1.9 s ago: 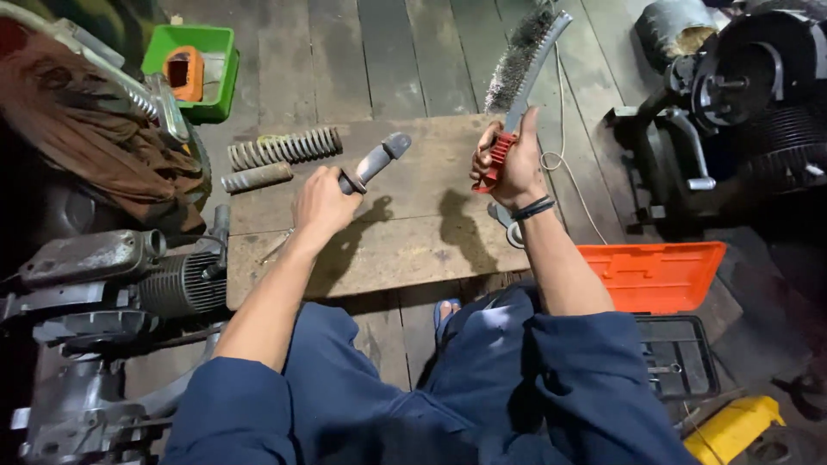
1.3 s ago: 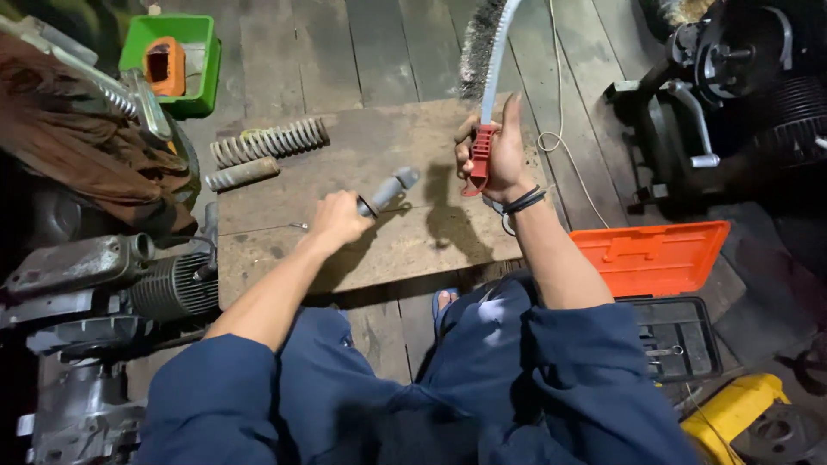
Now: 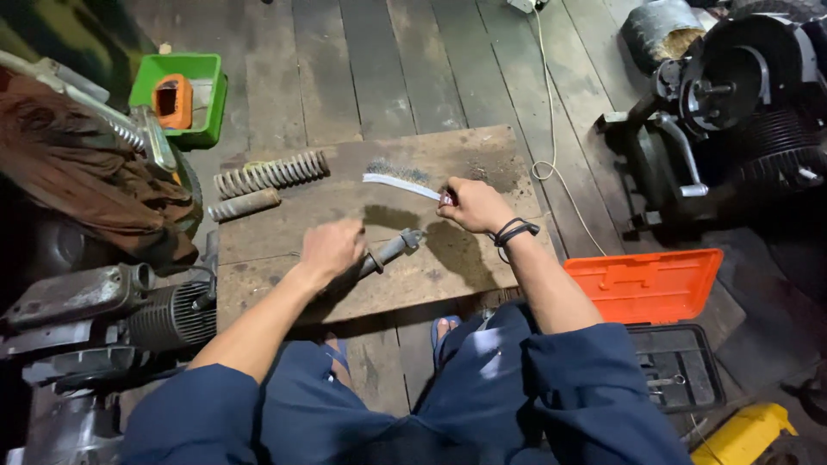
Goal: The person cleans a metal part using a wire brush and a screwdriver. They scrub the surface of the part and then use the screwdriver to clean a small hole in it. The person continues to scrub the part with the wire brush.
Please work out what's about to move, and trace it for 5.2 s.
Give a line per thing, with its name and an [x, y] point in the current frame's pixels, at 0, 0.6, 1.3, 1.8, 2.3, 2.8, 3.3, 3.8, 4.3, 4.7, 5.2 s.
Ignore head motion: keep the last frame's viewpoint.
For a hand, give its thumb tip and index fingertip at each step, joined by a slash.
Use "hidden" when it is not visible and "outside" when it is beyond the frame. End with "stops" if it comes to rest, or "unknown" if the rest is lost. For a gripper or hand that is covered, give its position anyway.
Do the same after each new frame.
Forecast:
wire brush with red handle: [420, 190] [390, 209] [389, 215] [388, 223] [390, 221] [390, 222] [390, 224] [392, 218] [391, 220] [390, 223] [384, 213]
left hand: [363, 243]/[357, 235] [346, 204]/[348, 208] [346, 212]/[346, 215] [344, 227]/[343, 221] [352, 242]/[347, 223] [346, 226]/[338, 224] [336, 217]/[335, 227] [351, 224]/[342, 214] [347, 227]/[339, 223] [343, 224]/[338, 229] [331, 207]/[329, 209]
right hand: [440, 212]/[450, 200] [408, 228]/[424, 219] [413, 219]/[418, 218] [414, 221]/[414, 221] [419, 220]/[420, 220] [419, 220]/[420, 223] [419, 220]/[420, 223] [424, 218]/[426, 216] [424, 219]/[426, 219] [418, 222]/[420, 219] [408, 218]/[413, 214]

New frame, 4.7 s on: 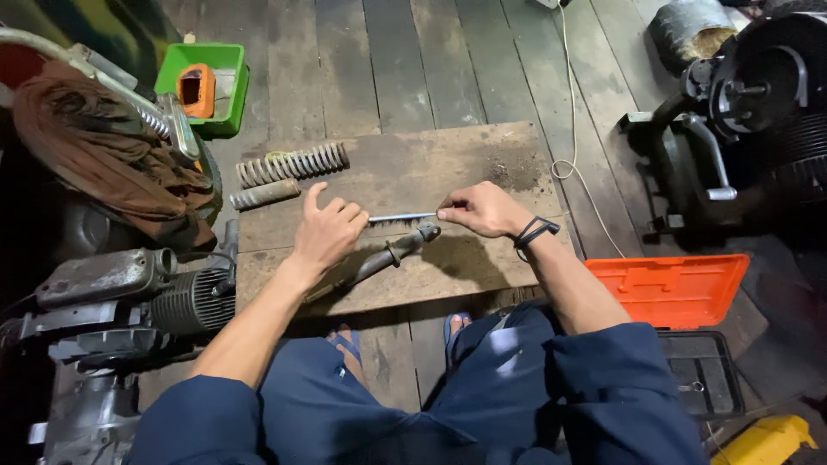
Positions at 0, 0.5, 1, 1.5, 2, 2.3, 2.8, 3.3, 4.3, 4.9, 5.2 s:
wire brush with red handle: [411, 216] [405, 206] [410, 211] [410, 209] [413, 210] [414, 209] [416, 206] [410, 203] [409, 197] [424, 184] [429, 182]
left hand: [364, 215]/[358, 220] [352, 198]/[350, 201] [368, 212]/[360, 209] [373, 213]/[367, 208] [359, 204]/[356, 205] [363, 202]/[361, 207] [370, 201]/[367, 206] [374, 201]/[366, 205] [378, 207]/[370, 194] [374, 258]/[364, 243] [372, 280]/[361, 261]
right hand: [439, 216]/[440, 213] [430, 212]/[434, 208] [431, 215]/[446, 215] [428, 205]/[456, 217] [431, 230]/[446, 219] [440, 224]/[456, 220] [437, 218]/[449, 211] [423, 206]/[452, 212] [424, 199]/[455, 207] [440, 188]/[469, 199] [444, 187]/[472, 200]

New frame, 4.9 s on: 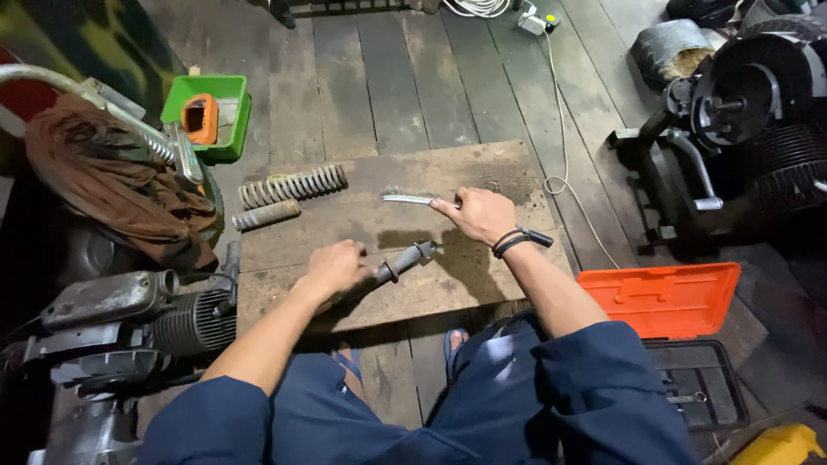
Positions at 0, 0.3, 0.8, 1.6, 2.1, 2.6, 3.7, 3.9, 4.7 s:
grey metal shock absorber body: [377, 276] [377, 278] [379, 274] [379, 275] [379, 263] [382, 267] [383, 269] [385, 268] [379, 249]
wire brush with red handle: [420, 200] [424, 199] [423, 196] [424, 196] [434, 191] [439, 193] stops
left hand: [373, 274]/[363, 260] [372, 297]/[361, 278] [369, 277]/[362, 261] [375, 289]/[366, 274] [369, 275]/[362, 260] [374, 282]/[367, 265] [386, 280]/[373, 263] [385, 279]/[377, 263] [378, 262]/[371, 245]
right hand: [435, 204]/[464, 214] [439, 203]/[467, 215] [439, 199]/[463, 215] [438, 198]/[459, 216] [448, 194]/[467, 214] [452, 196]/[473, 216] [450, 197]/[472, 218] [450, 198]/[472, 219] [457, 195]/[472, 217]

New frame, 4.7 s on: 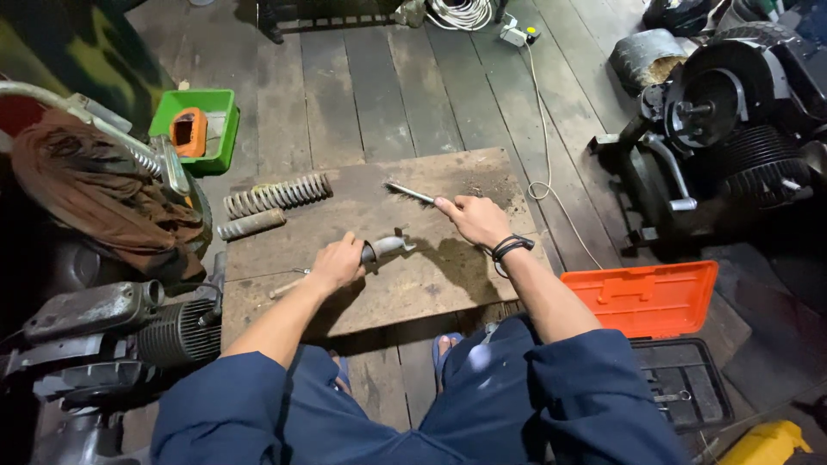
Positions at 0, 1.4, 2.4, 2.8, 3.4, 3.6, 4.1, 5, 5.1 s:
grey metal shock absorber body: [364, 256] [352, 259] [350, 223] [349, 191] [328, 187] [337, 197] [333, 197] [335, 205] [333, 207]
wire brush with red handle: [423, 196] [422, 198] [423, 182] [401, 155] [413, 183] [381, 197] [376, 196] [387, 194] [389, 196]
left hand: [364, 270]/[357, 252] [349, 266]/[341, 255] [346, 241]/[339, 220] [353, 209]/[340, 197] [336, 197]/[330, 196] [345, 212]/[337, 222] [342, 217]/[341, 213] [336, 221]/[332, 218] [336, 223]/[332, 220]
right hand: [437, 201]/[454, 222] [439, 200]/[456, 222] [438, 187]/[444, 206] [416, 159]/[409, 190] [425, 191]/[442, 200] [390, 199]/[403, 202] [382, 200]/[396, 205] [396, 198]/[418, 204] [399, 200]/[422, 205]

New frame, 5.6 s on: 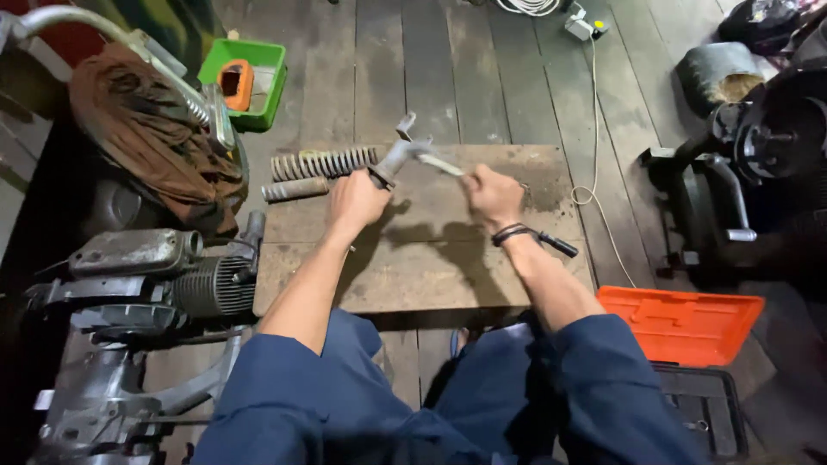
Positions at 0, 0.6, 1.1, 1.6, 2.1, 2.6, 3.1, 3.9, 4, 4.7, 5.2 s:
wire brush with red handle: [448, 168] [419, 165] [449, 171] [440, 170] [453, 144] [439, 167] [440, 161] [467, 142] [444, 150] [468, 171] [436, 175]
left hand: [382, 193]/[375, 193] [399, 196]/[391, 196] [390, 195]/[381, 194] [375, 196]/[367, 193] [377, 194]/[370, 193] [374, 191]/[368, 189] [373, 192]/[362, 189] [384, 189]/[378, 188] [392, 197]/[388, 195] [393, 173]/[385, 176] [394, 185]/[389, 184]
right hand: [460, 177]/[474, 186] [433, 175]/[450, 185] [464, 181]/[479, 195] [456, 180]/[468, 201] [470, 163]/[473, 180] [456, 178]/[463, 200] [460, 175]/[470, 190] [482, 164]/[485, 176] [456, 165]/[466, 177] [484, 179]/[496, 188] [449, 179]/[463, 190]

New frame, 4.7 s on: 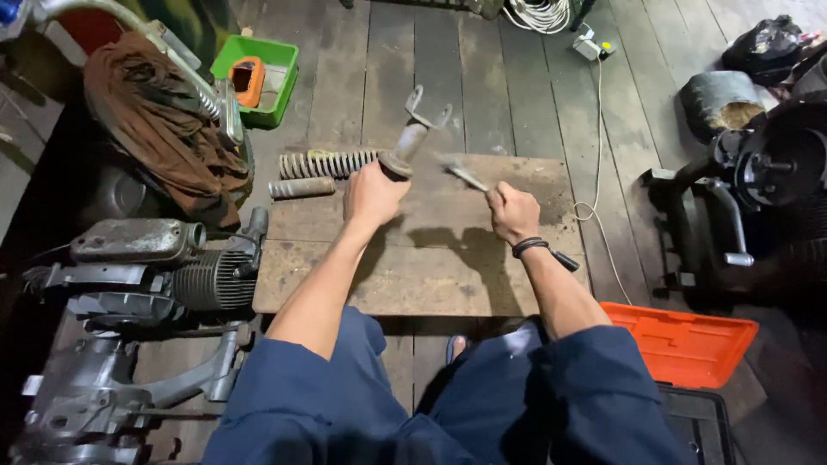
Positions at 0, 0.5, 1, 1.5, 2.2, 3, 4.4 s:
grey metal shock absorber body: [394, 167] [400, 176] [406, 181] [409, 187] [400, 183] [400, 177] [399, 185]
wire brush with red handle: [474, 182] [444, 184] [448, 187] [432, 186] [429, 190] [455, 191] [437, 190]
left hand: [403, 178]/[394, 181] [403, 190]/[398, 189] [410, 194]/[406, 192] [411, 204]/[404, 204] [412, 193]/[405, 190] [405, 192]/[399, 189] [401, 201]/[400, 198]
right hand: [490, 191]/[501, 201] [456, 189]/[468, 200] [462, 194]/[470, 202] [444, 190]/[455, 201] [441, 195]/[457, 202] [464, 196]/[480, 200] [451, 195]/[462, 206]

